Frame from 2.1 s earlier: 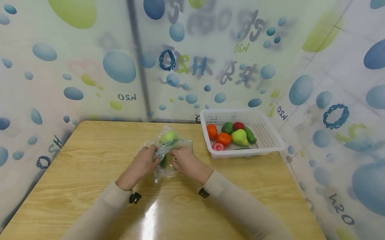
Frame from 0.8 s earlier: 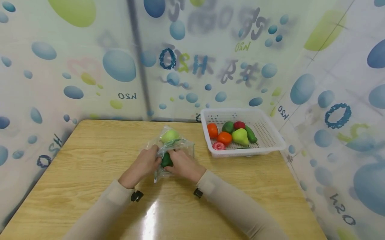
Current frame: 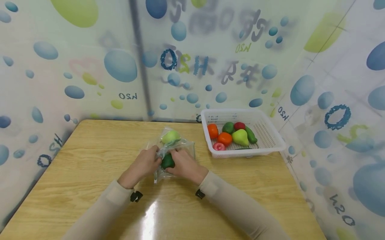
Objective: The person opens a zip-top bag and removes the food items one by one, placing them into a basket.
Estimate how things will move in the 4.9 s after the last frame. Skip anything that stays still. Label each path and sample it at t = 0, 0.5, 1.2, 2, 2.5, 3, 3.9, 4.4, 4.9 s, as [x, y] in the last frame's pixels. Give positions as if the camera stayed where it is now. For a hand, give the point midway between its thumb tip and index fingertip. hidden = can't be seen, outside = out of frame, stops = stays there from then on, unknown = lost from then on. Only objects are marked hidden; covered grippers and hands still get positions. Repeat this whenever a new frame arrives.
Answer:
dark green avocado: [168, 160] [171, 159] [177, 156] [207, 139] [228, 135] [233, 140] [234, 143] [236, 143] [237, 143]
left hand: [158, 157] [158, 156] [159, 152] [164, 147] [165, 146] [165, 146] [166, 145] [168, 144] [171, 142]
right hand: [163, 162] [165, 160] [171, 157] [201, 140] [222, 135] [229, 141] [228, 140] [223, 134] [191, 148]

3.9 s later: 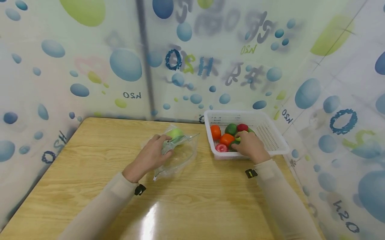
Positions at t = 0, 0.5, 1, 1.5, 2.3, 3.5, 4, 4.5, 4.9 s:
clear zip-top bag: [174, 152] [175, 152] [175, 152] [173, 152] [173, 156] [170, 159] [170, 160] [169, 159] [168, 155]
light green pear: [174, 135] [174, 135] [174, 135] [174, 135] [174, 135] [176, 154] [177, 156] [175, 156] [174, 155]
left hand: [169, 144] [171, 144] [174, 142] [172, 142] [168, 144] [165, 149] [167, 151] [165, 152] [162, 145]
right hand: [231, 142] [226, 135] [194, 149] [174, 163] [176, 161] [175, 156] [174, 154] [172, 156] [168, 154]

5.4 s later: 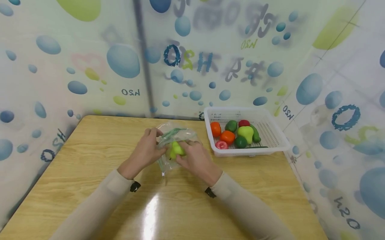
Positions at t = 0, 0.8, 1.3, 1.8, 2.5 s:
clear zip-top bag: [171, 145] [166, 147] [164, 148] [160, 146] [154, 144]
light green pear: [176, 149] [178, 144] [196, 134] [234, 128] [261, 133]
left hand: [161, 141] [155, 141] [151, 140] [145, 140] [138, 138]
right hand: [174, 149] [175, 144] [194, 135] [233, 127] [257, 131]

